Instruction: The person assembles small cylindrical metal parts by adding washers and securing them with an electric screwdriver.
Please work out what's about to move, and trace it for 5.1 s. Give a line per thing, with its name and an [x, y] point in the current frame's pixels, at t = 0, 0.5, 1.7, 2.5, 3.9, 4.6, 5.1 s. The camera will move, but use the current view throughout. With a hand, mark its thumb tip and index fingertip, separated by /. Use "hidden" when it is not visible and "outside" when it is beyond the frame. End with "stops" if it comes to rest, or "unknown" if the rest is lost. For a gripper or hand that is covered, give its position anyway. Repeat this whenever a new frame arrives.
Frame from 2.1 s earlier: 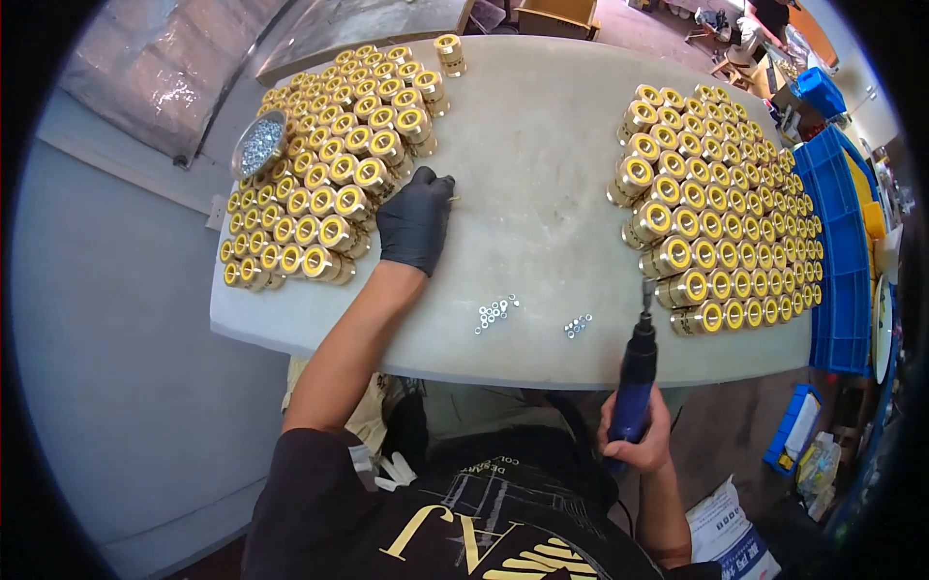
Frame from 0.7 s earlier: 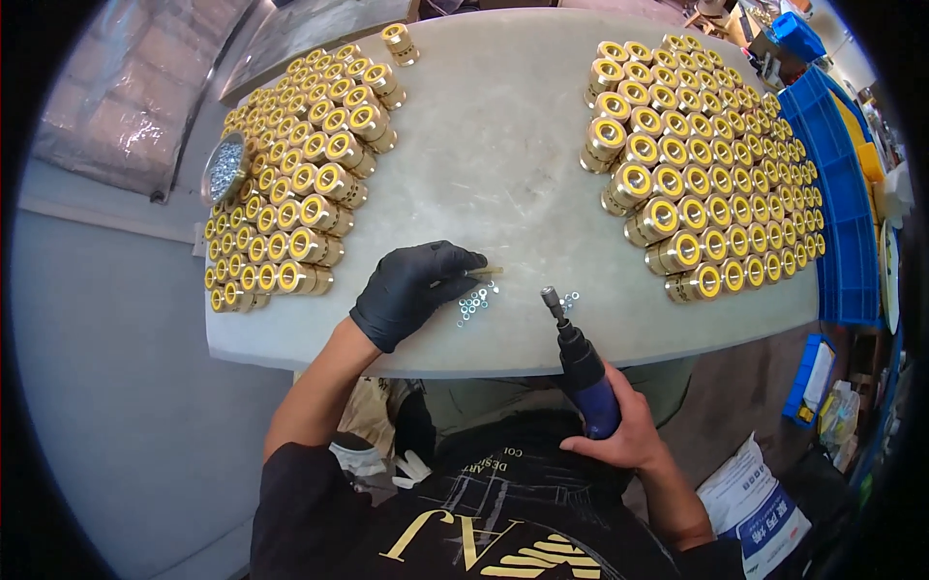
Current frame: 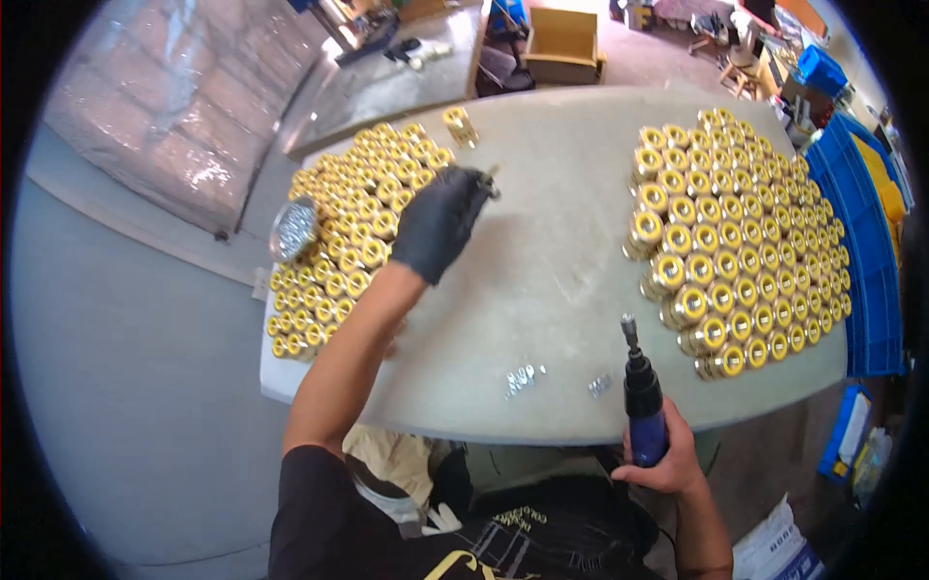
purple and black electric screwdriver: [643, 400] [638, 395] [599, 439] [592, 455] [644, 372] [640, 384] [650, 385]
small T-handle socket wrench: [486, 180] [439, 105] [478, 305] [493, 341] [473, 270] [504, 189] [669, 95]
brass cylinder with yellow cap: [460, 126] [460, 126] [525, 353] [531, 387] [483, 286] [524, 214] [665, 114]
left hand: [488, 195]/[481, 187] [442, 109]/[434, 106] [527, 364]/[529, 303] [525, 412]/[540, 348] [479, 290]/[471, 237] [530, 221]/[531, 186] [667, 113]/[664, 88]
right hand: [610, 474]/[640, 390] [610, 474]/[631, 403] [591, 490]/[622, 419] [588, 512]/[607, 437] [629, 453]/[647, 368] [628, 465]/[645, 378] [631, 461]/[645, 380]

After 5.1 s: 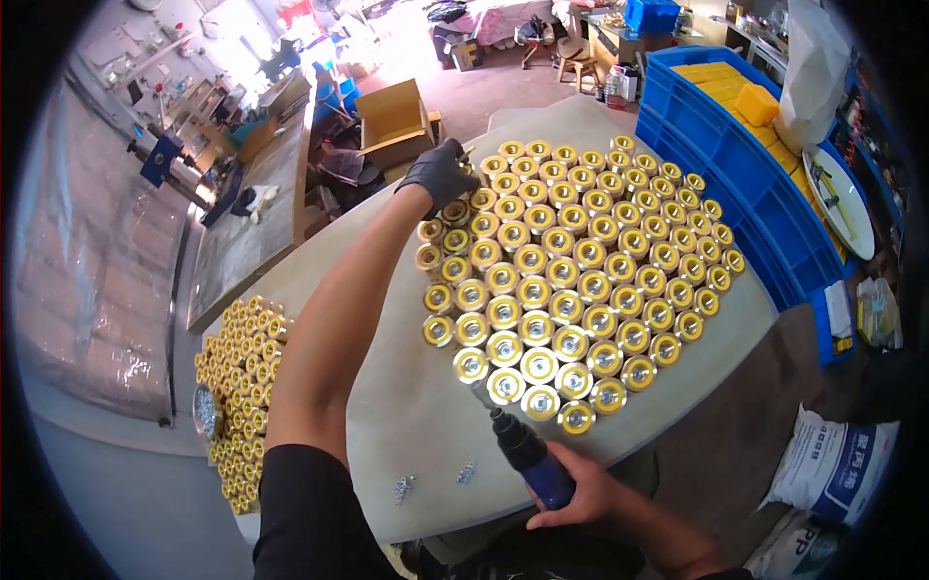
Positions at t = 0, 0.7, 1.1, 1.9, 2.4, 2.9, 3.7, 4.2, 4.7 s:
purple and black electric screwdriver: [527, 455] [558, 429] [556, 463] [519, 504] [490, 529] [497, 528] [516, 515] stops
small T-handle socket wrench: [464, 155] [443, 147] [375, 482] [356, 488] [385, 513] [364, 493] [341, 474] [269, 482] [272, 487]
left hand: [467, 176]/[458, 151] [426, 157]/[427, 156] [388, 480]/[381, 466] [371, 483]/[369, 473] [394, 505]/[413, 501] [373, 495]/[384, 489] [341, 485]/[335, 476] [271, 490]/[263, 484] [285, 493]/[263, 476]
right hand: [529, 528]/[525, 449] [545, 519]/[547, 441] [550, 542]/[548, 466] [529, 568]/[520, 498] [512, 567]/[485, 512] [516, 569]/[494, 511] [528, 567]/[515, 501] [524, 565]/[505, 499] [529, 563]/[512, 497]

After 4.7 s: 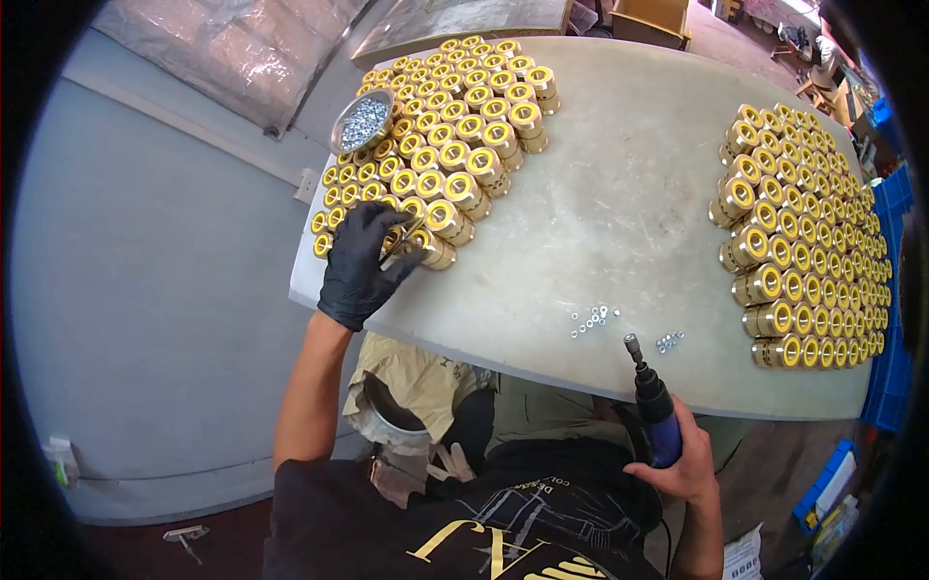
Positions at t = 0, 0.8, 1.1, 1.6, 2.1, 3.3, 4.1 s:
purple and black electric screwdriver: [655, 406] [620, 418] [613, 425] [612, 424] [607, 437] [700, 337] [692, 361]
small T-handle socket wrench: [405, 238] [431, 282] [486, 295] [517, 309] [523, 313] [535, 205] [698, 42]
brass cylinder with yellow cap: [430, 249] [488, 321] [540, 342] [567, 359] [565, 367] [554, 224] [709, 71]
left hand: [415, 253]/[404, 219] [478, 323]/[469, 272] [522, 336]/[522, 289] [555, 358]/[556, 311] [556, 371]/[564, 315] [539, 229]/[535, 173] [711, 76]/[706, 51]
right hand: [625, 473]/[665, 393] [614, 472]/[641, 399] [611, 474]/[641, 403] [615, 476]/[639, 407] [608, 501]/[621, 425] [672, 426]/[699, 335] [666, 438]/[697, 349]

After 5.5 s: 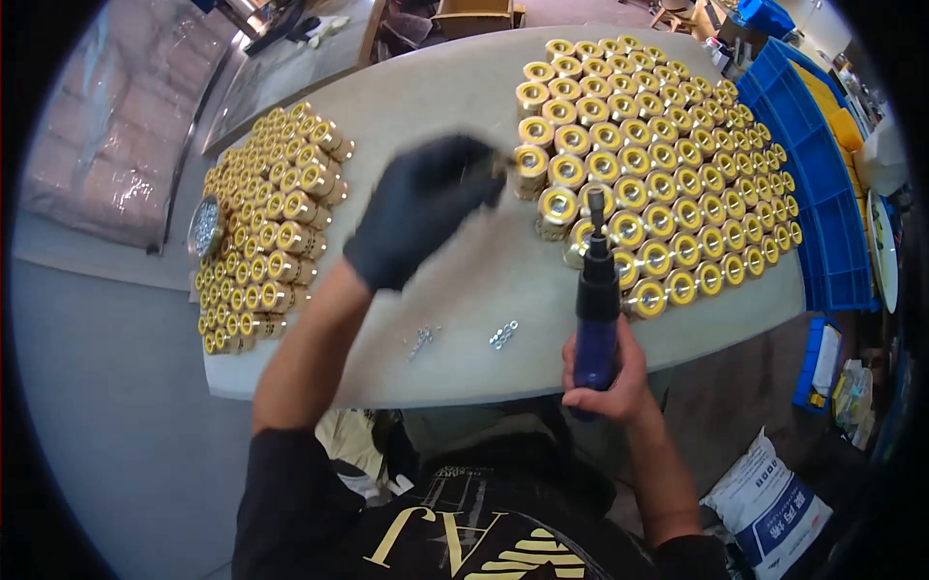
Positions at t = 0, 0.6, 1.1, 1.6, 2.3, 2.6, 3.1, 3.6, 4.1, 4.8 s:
purple and black electric screwdriver: [597, 304] [609, 360] [604, 364] [604, 371] [519, 415] [519, 419] [554, 397] [562, 391] [585, 387] [566, 384]
small T-handle socket wrench: [488, 168] [489, 327] [468, 351] [481, 343] [407, 364] [407, 364] [435, 335] [450, 319] [303, 282] [259, 305]
brass cylinder with yellow cap: [290, 270] [290, 270] [290, 270] [290, 270] [290, 270] [290, 270] [290, 270] [290, 270] [284, 286] [278, 304]
left hand: [501, 178]/[508, 164] [491, 328]/[485, 314] [479, 335]/[477, 308] [480, 327]/[492, 312] [431, 360]/[445, 358] [437, 370]/[456, 363] [433, 348]/[436, 322] [443, 330]/[442, 312] [307, 293]/[301, 280] [275, 306]/[257, 279]
right hand: [560, 402]/[581, 319] [572, 454]/[592, 367] [570, 457]/[588, 368] [571, 462]/[589, 376] [523, 467]/[524, 395] [526, 467]/[527, 396] [538, 465]/[557, 381] [545, 460]/[569, 375] [558, 459]/[585, 377] [546, 457]/[568, 373]

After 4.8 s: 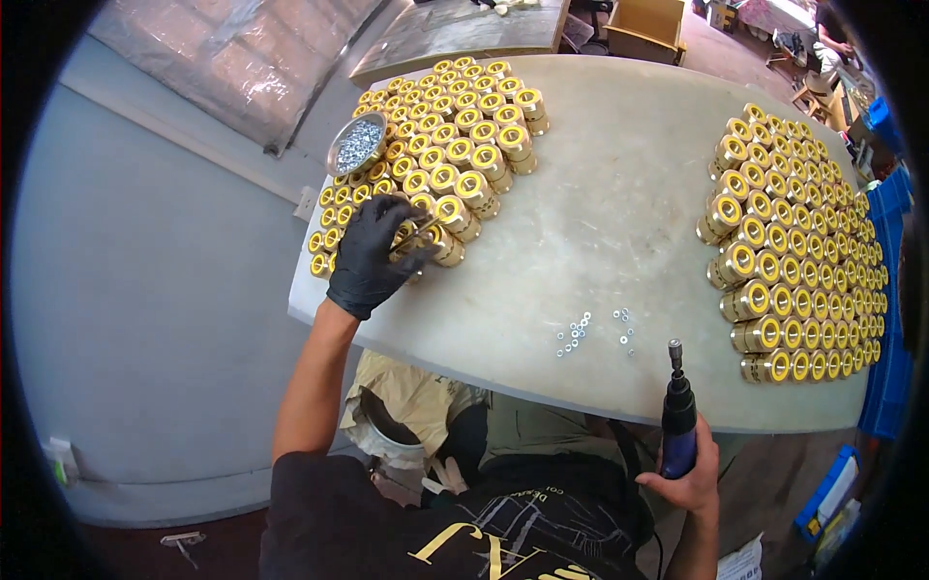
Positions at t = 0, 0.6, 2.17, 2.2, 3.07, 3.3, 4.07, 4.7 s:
purple and black electric screwdriver: [678, 418] [643, 431] [601, 461] [602, 462] [676, 357] [675, 351] [677, 356] [680, 360]
small T-handle socket wrench: [412, 238] [448, 273] [532, 329] [531, 331] [542, 227] [527, 222] [705, 90] [729, 77]
brass cylinder with yellow cap: [440, 245] [467, 282] [562, 381] [563, 383] [549, 245] [538, 241] [708, 103] [718, 116]
left hand: [430, 246]/[421, 211] [475, 303]/[468, 259] [542, 399]/[599, 320] [542, 399]/[600, 320] [548, 254]/[557, 197] [539, 249]/[538, 185] [698, 116]/[712, 89] [742, 88]/[730, 87]
right hand: [636, 481]/[680, 409] [615, 491]/[653, 414] [608, 530]/[602, 458] [613, 533]/[598, 464] [646, 445]/[674, 352] [645, 445]/[672, 351] [650, 447]/[669, 358] [647, 447]/[672, 369]

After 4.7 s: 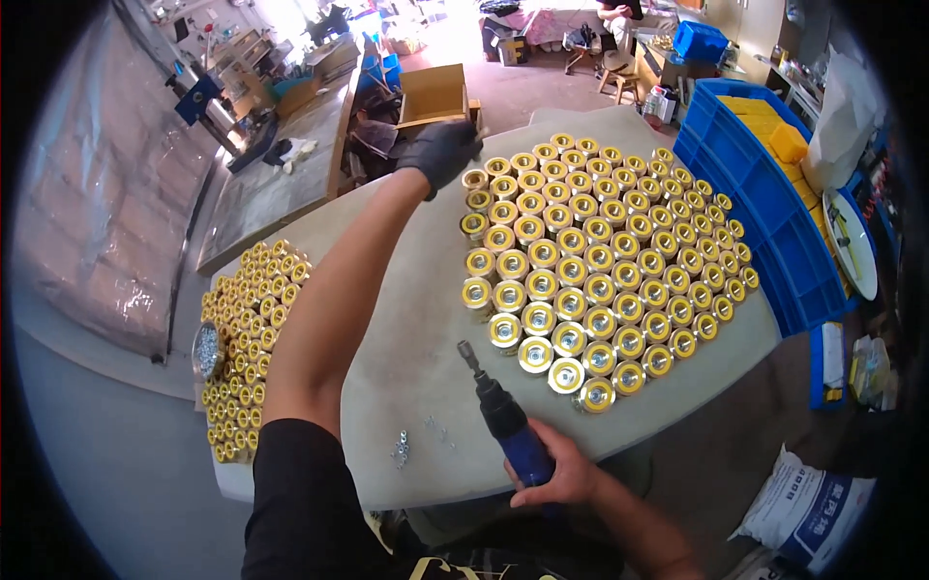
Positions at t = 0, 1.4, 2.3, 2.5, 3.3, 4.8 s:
purple and black electric screwdriver: [508, 423] [493, 495] [527, 478] [539, 473] [548, 459] [522, 478]
small T-handle socket wrench: [473, 141] [372, 477] [435, 425] [445, 416] [270, 374] [299, 400]
brass cylinder with yellow cap: [291, 384] [291, 384] [291, 384] [291, 384] [291, 384] [314, 401]
left hand: [487, 144]/[479, 149] [402, 467]/[387, 455] [427, 437]/[431, 417] [437, 429]/[439, 412] [277, 381]/[272, 369] [321, 414]/[305, 382]
right hand: [510, 504]/[508, 433] [499, 554]/[499, 482] [519, 544]/[529, 470] [529, 540]/[544, 465] [536, 529]/[551, 457] [519, 540]/[526, 467]

